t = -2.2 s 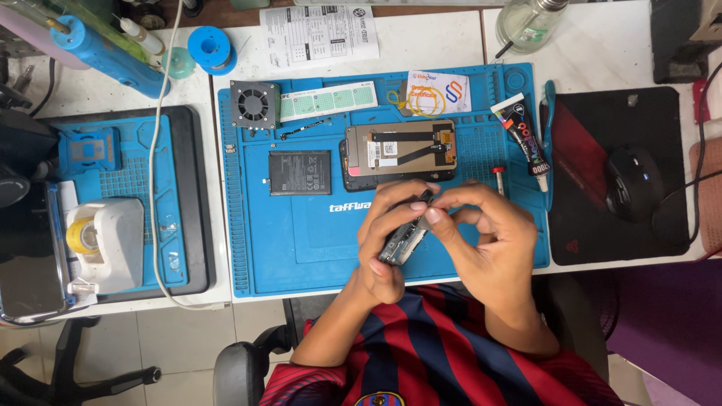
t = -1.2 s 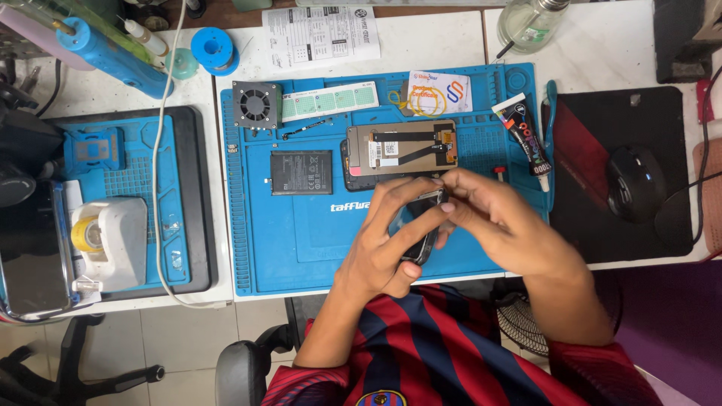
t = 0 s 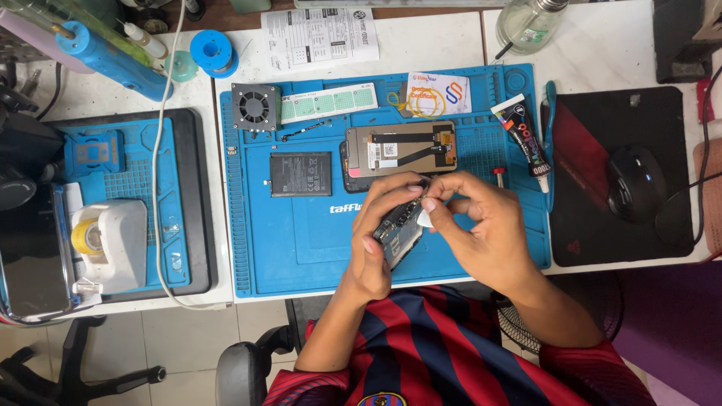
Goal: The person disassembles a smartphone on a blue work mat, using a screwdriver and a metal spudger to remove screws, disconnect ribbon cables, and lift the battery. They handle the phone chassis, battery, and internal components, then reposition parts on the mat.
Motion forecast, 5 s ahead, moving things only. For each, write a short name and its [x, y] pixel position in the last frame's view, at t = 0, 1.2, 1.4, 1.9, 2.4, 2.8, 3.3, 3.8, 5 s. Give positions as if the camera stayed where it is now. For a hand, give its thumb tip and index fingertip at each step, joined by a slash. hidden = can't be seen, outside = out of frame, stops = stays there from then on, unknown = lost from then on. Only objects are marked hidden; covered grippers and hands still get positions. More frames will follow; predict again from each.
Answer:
opened smartphone chassis: [399, 229] [399, 245] [402, 243] [403, 240] [405, 241] [410, 238] [411, 237] [409, 238] [407, 242]
thin metal pry tool: [426, 218] [430, 196] [430, 196] [435, 195] [439, 193] [440, 192] [440, 192] [444, 197] [432, 219]
left hand: [365, 240]/[418, 191] [344, 225]/[409, 191] [352, 232]/[415, 192] [358, 230]/[417, 186] [359, 239]/[422, 192] [367, 241]/[429, 196] [369, 239]/[430, 194] [359, 238]/[423, 192] [357, 252]/[414, 196]
right hand: [427, 204]/[429, 198] [433, 199]/[440, 184] [438, 198]/[442, 183] [438, 200]/[438, 189] [444, 197]/[451, 184] [447, 193]/[448, 182] [445, 193]/[446, 180] [452, 191]/[457, 182] [425, 228]/[438, 228]

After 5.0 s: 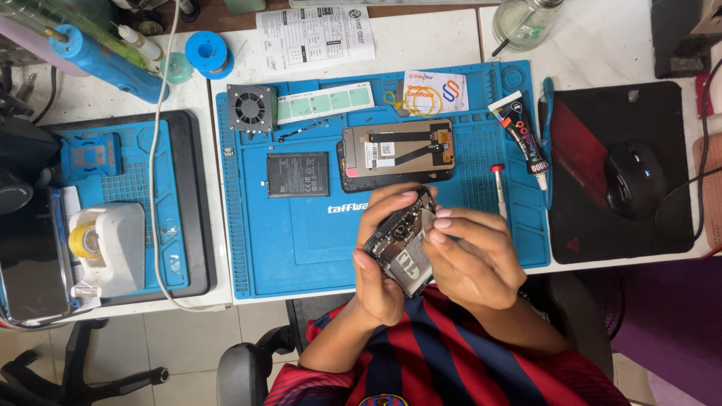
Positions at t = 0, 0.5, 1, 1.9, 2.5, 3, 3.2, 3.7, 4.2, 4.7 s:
thin metal pry tool: [429, 220] [434, 204] [434, 201] [434, 196] hidden hidden hidden hidden [443, 192] [440, 196]
left hand: [354, 254]/[410, 197] [381, 262]/[417, 196] [385, 263]/[417, 195] [359, 241]/[416, 188] [366, 237]/[425, 190] [364, 230]/[427, 188] [363, 227]/[427, 191] [362, 225]/[429, 190] [360, 234]/[420, 186] [385, 259]/[421, 191]
right hand: [423, 229]/[435, 228] [433, 207]/[446, 197] [429, 206]/[437, 197] [441, 205]/[426, 202] [443, 191]/[442, 194] [443, 188]/[447, 194] [445, 186]/[449, 194] [447, 187]/[450, 195] [432, 211]/[450, 192] [432, 204]/[444, 190]

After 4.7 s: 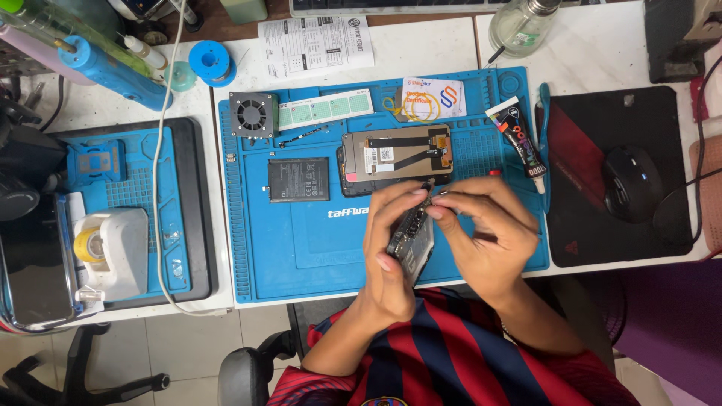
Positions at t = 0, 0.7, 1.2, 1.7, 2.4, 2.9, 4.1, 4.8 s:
opened smartphone chassis: [412, 238] [408, 234] [408, 235] [408, 241] [408, 248] [392, 229] [377, 216] [387, 217]
thin metal pry tool: [438, 197] [443, 197] [447, 197] [445, 194] [442, 188] [458, 202] [469, 211] [444, 208]
left hand: [383, 259]/[419, 193] [384, 252]/[414, 187] [367, 240]/[412, 185] [362, 232]/[416, 186] [349, 205]/[414, 180] [323, 192]/[380, 156] [302, 193]/[353, 145] [316, 201]/[370, 153]
right hand: [430, 205]/[442, 192] [427, 191]/[434, 184] [428, 198]/[437, 185] [440, 187]/[446, 182] [435, 206]/[431, 195] [442, 220]/[453, 216] [449, 220]/[453, 199] [425, 212]/[424, 201]

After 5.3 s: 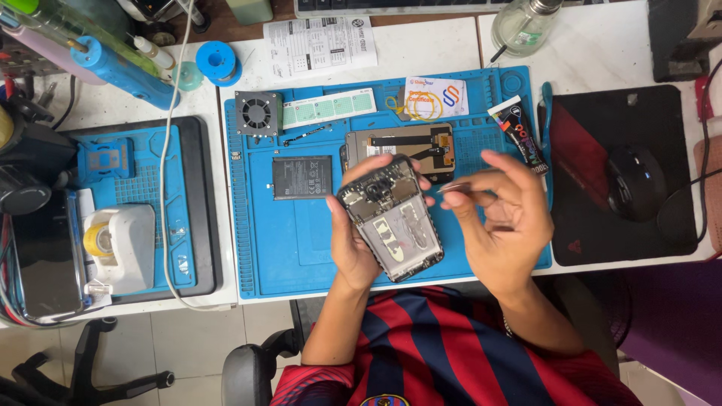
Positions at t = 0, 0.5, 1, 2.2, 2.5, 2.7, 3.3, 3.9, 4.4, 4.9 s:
opened smartphone chassis: [391, 221] [400, 228] [401, 231] [404, 219] [405, 216] [406, 215] [409, 217] [407, 252] stops
thin metal pry tool: [453, 189] [437, 193] [436, 192] [384, 236] [378, 233] [378, 232] [385, 232] [471, 215] [429, 203] [424, 209]
left hand: [324, 197]/[388, 163] [332, 205]/[397, 170] [341, 220]/[401, 175] [340, 195]/[408, 165] [342, 199]/[412, 169] [343, 200]/[412, 172] [347, 200]/[411, 177] [335, 198]/[416, 174] [338, 213]/[423, 184] [342, 224]/[422, 190]
right hand: [453, 194]/[472, 168] [437, 202]/[451, 194] [434, 197]/[447, 197] [384, 244]/[398, 233] [383, 233]/[396, 224] [383, 236]/[397, 226] [381, 236]/[393, 229] [480, 212]/[490, 206] [437, 197]/[437, 192] [434, 214]/[430, 201]

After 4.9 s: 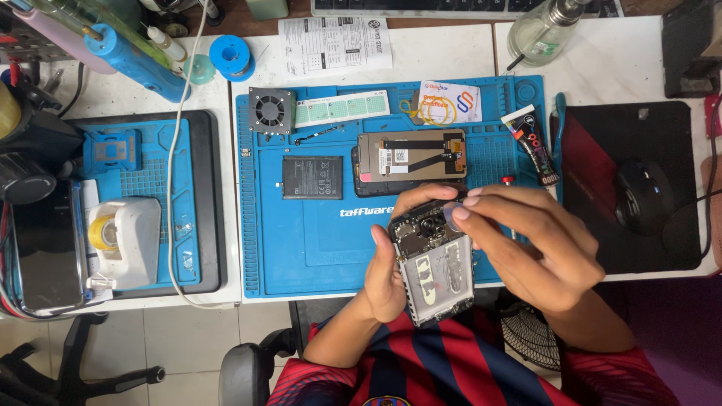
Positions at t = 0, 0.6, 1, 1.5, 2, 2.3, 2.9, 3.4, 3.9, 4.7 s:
thin metal pry tool: [452, 214] [449, 213] [457, 206] [464, 206] [447, 241] [441, 243] [441, 243] [445, 245] [439, 240] [500, 236]
left hand: [366, 226]/[446, 194] [371, 229]/[452, 193] [372, 220]/[455, 184] [363, 207]/[456, 182] [354, 199]/[437, 168] [356, 198]/[440, 167] [358, 200]/[444, 169] [362, 203]/[448, 171] [365, 200]/[449, 168] [362, 207]/[455, 184]
right hand: [461, 220]/[460, 207] [463, 220]/[456, 206] [467, 203]/[455, 190] [472, 205]/[469, 194] [459, 247]/[458, 235] [456, 258]/[447, 244] [457, 257]/[451, 242] [460, 259]/[455, 240] [460, 261]/[448, 238] [495, 237]/[521, 229]

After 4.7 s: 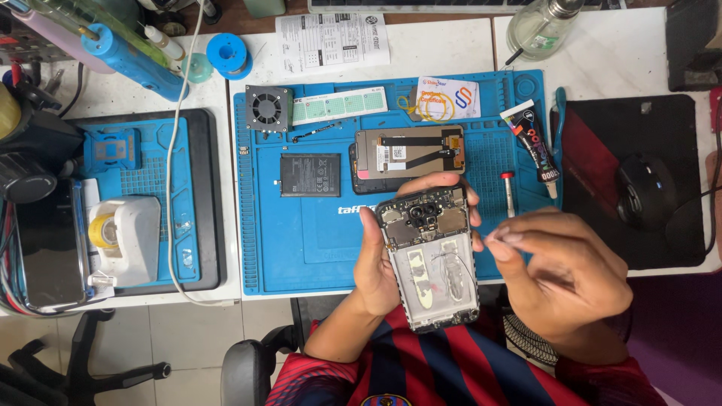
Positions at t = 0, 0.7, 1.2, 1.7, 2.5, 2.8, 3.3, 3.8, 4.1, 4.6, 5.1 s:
opened smartphone chassis: [430, 258] [432, 266] [433, 267] [434, 264] [441, 285] [446, 293] [444, 289] [448, 280] [444, 285] [438, 298] [444, 303]
thin metal pry tool: [496, 235] [485, 226] [485, 228] [482, 230] [437, 222] hidden hidden hidden hidden [425, 221] hidden
left hand: [356, 206]/[451, 182] [358, 208]/[455, 187] [358, 216]/[457, 201] [361, 227]/[459, 206] [374, 213]/[481, 235] [383, 214]/[486, 245] [384, 210]/[484, 242] [389, 211]/[480, 234] [390, 206]/[484, 244] [401, 207]/[486, 245] [416, 205]/[501, 248]
right hand: [491, 235]/[517, 227] [495, 224]/[506, 215] [491, 232]/[506, 224] [490, 233]/[503, 228] [449, 246]/[452, 223] [437, 205]/[432, 195] [433, 242]/[421, 211] [443, 218]/[425, 198] [446, 237]/[426, 211] [460, 239]/[438, 219] [472, 233]/[443, 219]

